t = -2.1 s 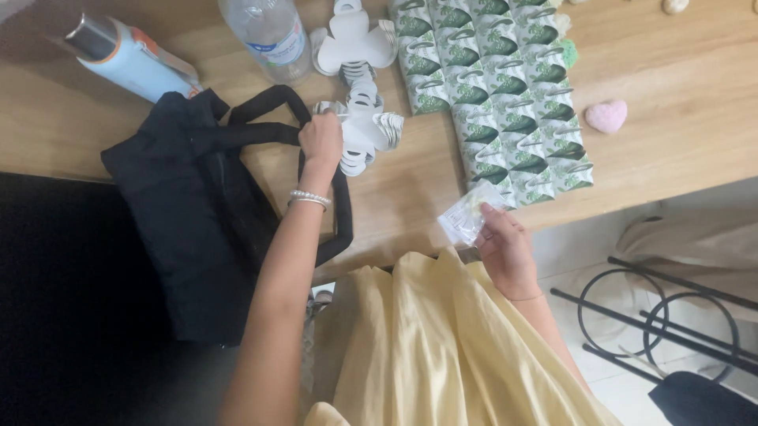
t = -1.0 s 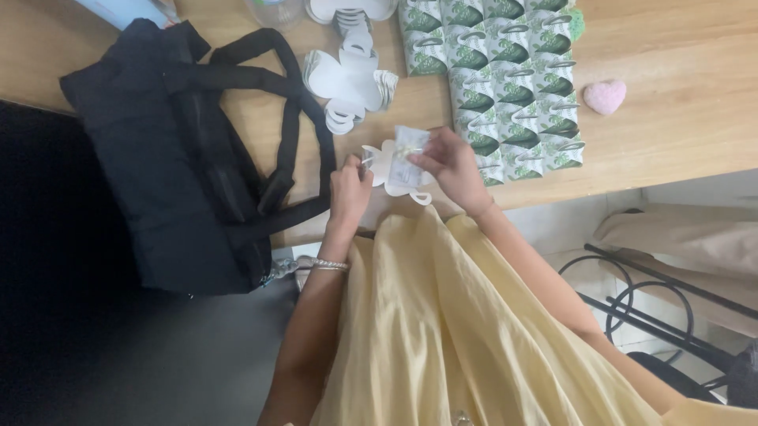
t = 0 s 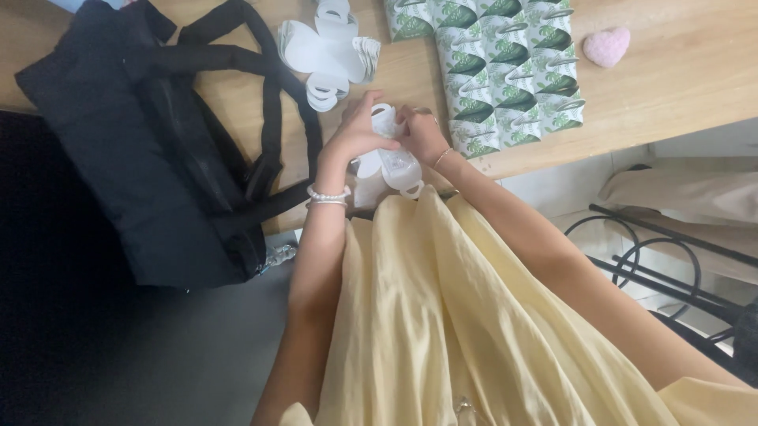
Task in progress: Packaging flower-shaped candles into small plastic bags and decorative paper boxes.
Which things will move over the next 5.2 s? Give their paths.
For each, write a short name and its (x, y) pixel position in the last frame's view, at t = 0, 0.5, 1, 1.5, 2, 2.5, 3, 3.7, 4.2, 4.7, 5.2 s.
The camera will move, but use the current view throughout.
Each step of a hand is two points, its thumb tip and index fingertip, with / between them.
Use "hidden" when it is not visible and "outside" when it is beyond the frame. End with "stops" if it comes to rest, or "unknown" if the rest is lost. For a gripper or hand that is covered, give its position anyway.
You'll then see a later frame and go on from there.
leaf-patterned folding paper box: (392, 156) (396, 151) (398, 141) (394, 137) (392, 137) (398, 136) (391, 140) (392, 136) (394, 141) (392, 150) (388, 144)
left hand: (396, 147)/(382, 94) (387, 141)/(380, 80) (386, 136)/(381, 83) (380, 135)/(387, 113) (388, 146)/(383, 118) (378, 145)/(380, 125) (380, 146)/(382, 124) (381, 141)/(382, 119) (383, 143)/(383, 127) (393, 158)/(392, 133) (388, 167)/(372, 119)
right hand: (393, 141)/(401, 122) (417, 160)/(413, 149) (413, 163)/(405, 156) (404, 135)/(395, 129) (399, 135)/(396, 127) (435, 129)/(436, 119) (409, 143)/(405, 131) (407, 142)/(397, 133) (398, 142)/(398, 133) (397, 146)/(396, 137) (402, 148)/(396, 139)

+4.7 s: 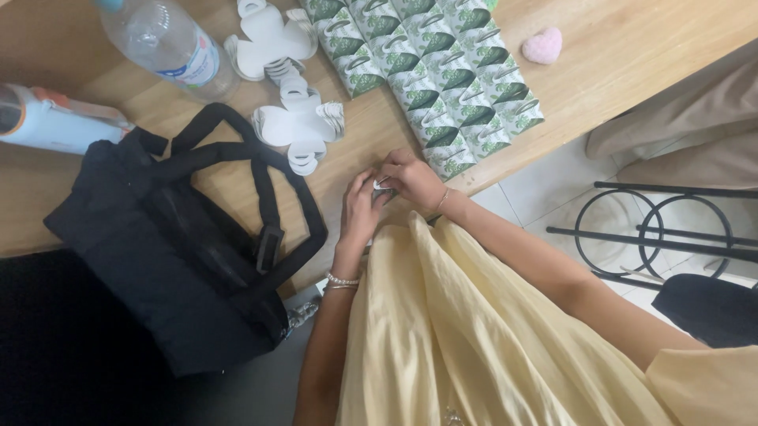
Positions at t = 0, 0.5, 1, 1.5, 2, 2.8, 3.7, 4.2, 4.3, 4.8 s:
leaf-patterned folding paper box: (381, 189) (379, 183) (387, 173) (393, 173) (391, 173) (388, 162) (371, 98) (352, 109) stops
left hand: (385, 195)/(379, 173) (382, 206)/(355, 168) (387, 191)/(376, 173) (394, 187)/(385, 174) (395, 189)/(381, 174) (374, 187)/(362, 172) (337, 232)/(336, 225) (360, 230)/(359, 224) (361, 237)/(357, 232) (382, 244)/(371, 237)
right hand: (384, 186)/(381, 178) (390, 186)/(381, 180) (394, 179)/(386, 173) (400, 181)/(388, 165) (399, 184)/(392, 174) (393, 157)/(387, 154) (375, 89)/(374, 86) (410, 191)/(402, 184) (418, 214)/(410, 208) (469, 221)/(463, 215)

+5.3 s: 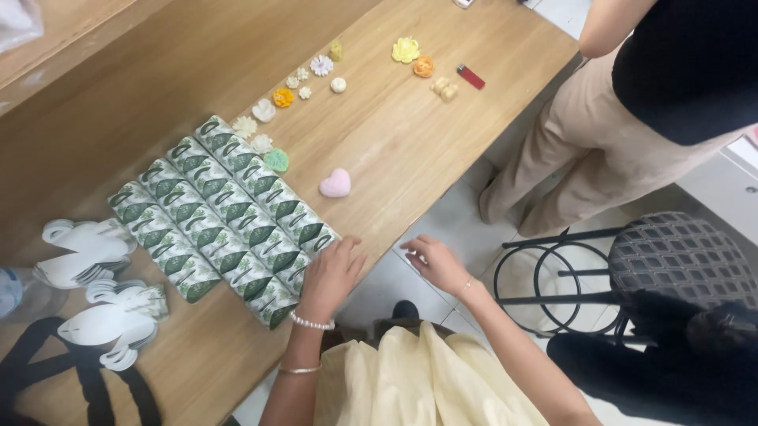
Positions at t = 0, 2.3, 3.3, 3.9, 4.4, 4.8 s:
printed white plastic bag: hidden outside hidden outside (478, 56) (451, 65)
right hand: (409, 259)/(401, 250) outside unknown

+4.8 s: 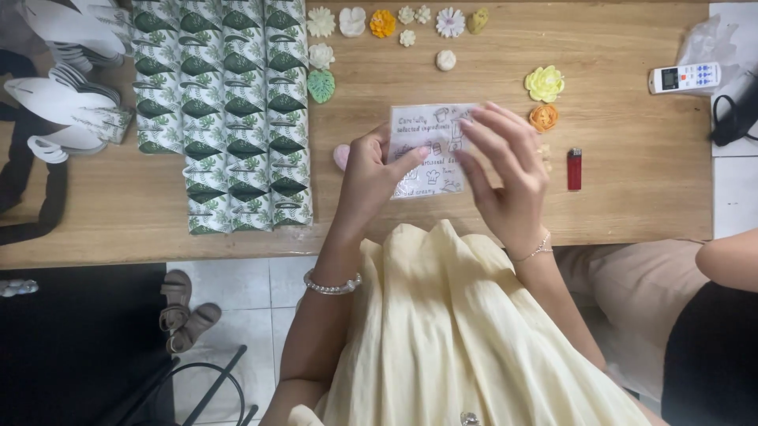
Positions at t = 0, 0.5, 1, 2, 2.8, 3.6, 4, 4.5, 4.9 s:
printed white plastic bag: (431, 150) (417, 175) (427, 183) (440, 158) (436, 150) (448, 171) (440, 175) (475, 172) (457, 162)
left hand: (425, 151)/(426, 133) (418, 182)/(422, 165) (430, 177)/(429, 171) (419, 173)/(440, 152) (440, 160)/(446, 153) (431, 176)/(445, 173) (448, 164)/(412, 106) (465, 180)/(463, 169) (476, 213)/(473, 186)
right hand: (473, 150)/(470, 124) (421, 171)/(415, 145) (432, 166)/(433, 135) (451, 172)/(459, 149) (478, 169)/(490, 138) (503, 151)/(492, 157) (482, 163)/(478, 156) (475, 178)/(489, 156) (480, 171)/(469, 164)

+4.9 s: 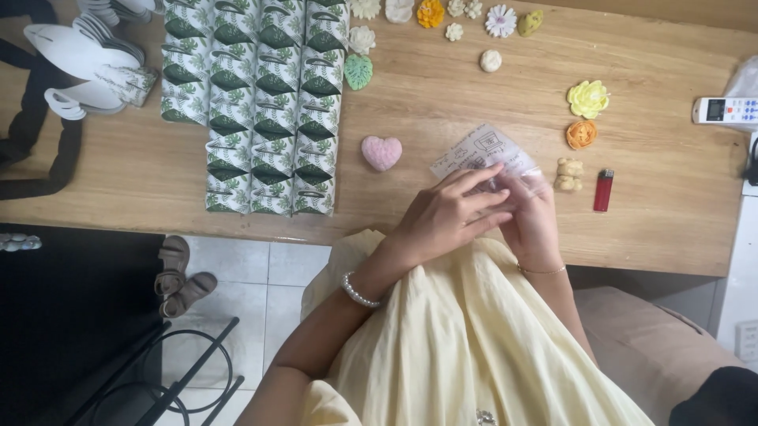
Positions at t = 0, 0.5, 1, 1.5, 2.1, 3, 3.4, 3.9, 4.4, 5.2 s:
printed white plastic bag: (488, 162) (451, 181) (421, 201) (448, 185) (417, 149) (387, 150) (392, 137) (389, 119) (410, 133) (406, 141)
bright yellow-orange flower candle: (430, 13) (430, 13) (430, 13) (430, 13) (430, 13) (404, 0) (414, 13) (464, 19) (482, 64) (465, 70)
left hand: (502, 219)/(502, 190) (407, 150)/(410, 130) (405, 244)/(416, 135) (430, 209)/(443, 143) (426, 182)/(384, 119) (403, 177)/(351, 123) (403, 165)/(359, 108) (398, 151)/(360, 88) (413, 169)/(383, 98) (408, 178)/(379, 105)
right hand: (508, 173)/(497, 164) (458, 186)/(456, 167) (438, 200)/(430, 191) (458, 174)/(449, 163) (437, 52)/(438, 42) (397, 18)/outside (413, 29)/(427, 5) (515, 22)/(461, 7) (537, 64)/(471, 52) (508, 68)/(464, 48)

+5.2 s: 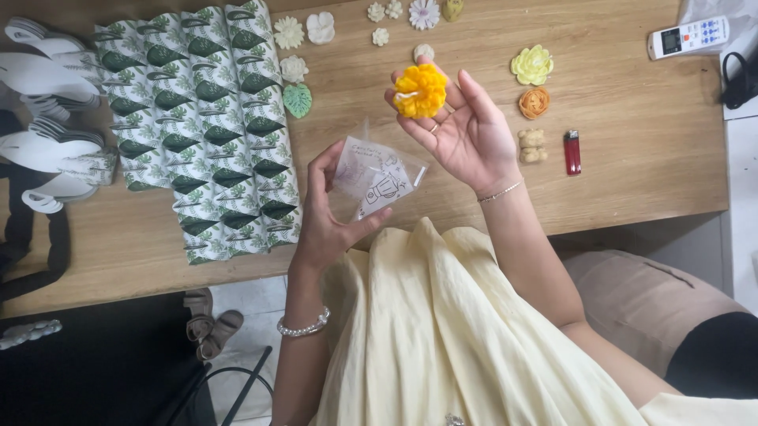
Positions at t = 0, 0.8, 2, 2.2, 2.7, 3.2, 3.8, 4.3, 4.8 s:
printed white plastic bag: (378, 175) (385, 170) (384, 167) (384, 166) (385, 167) (385, 165) (400, 133) (403, 121) (400, 140)
bright yellow-orange flower candle: (419, 91) (421, 92) (448, 72) (455, 79) (465, 105) (455, 95) (451, 115) (444, 118) (431, 126)
left hand: (389, 213)/(341, 144) (390, 207)/(353, 136) (390, 204)/(356, 138) (390, 204)/(355, 138) (392, 205)/(357, 139) (393, 199)/(356, 128) (405, 179)/(377, 85) (423, 168)/(389, 54) (372, 124)/(390, 119)
right hand: (469, 73)/(417, 63) (458, 49)/(403, 57) (474, 51)/(409, 52) (476, 53)/(413, 51) (475, 55)/(444, 101) (479, 64)/(429, 72) (449, 121)/(442, 90) (453, 113)/(456, 92) (452, 114)/(447, 105)

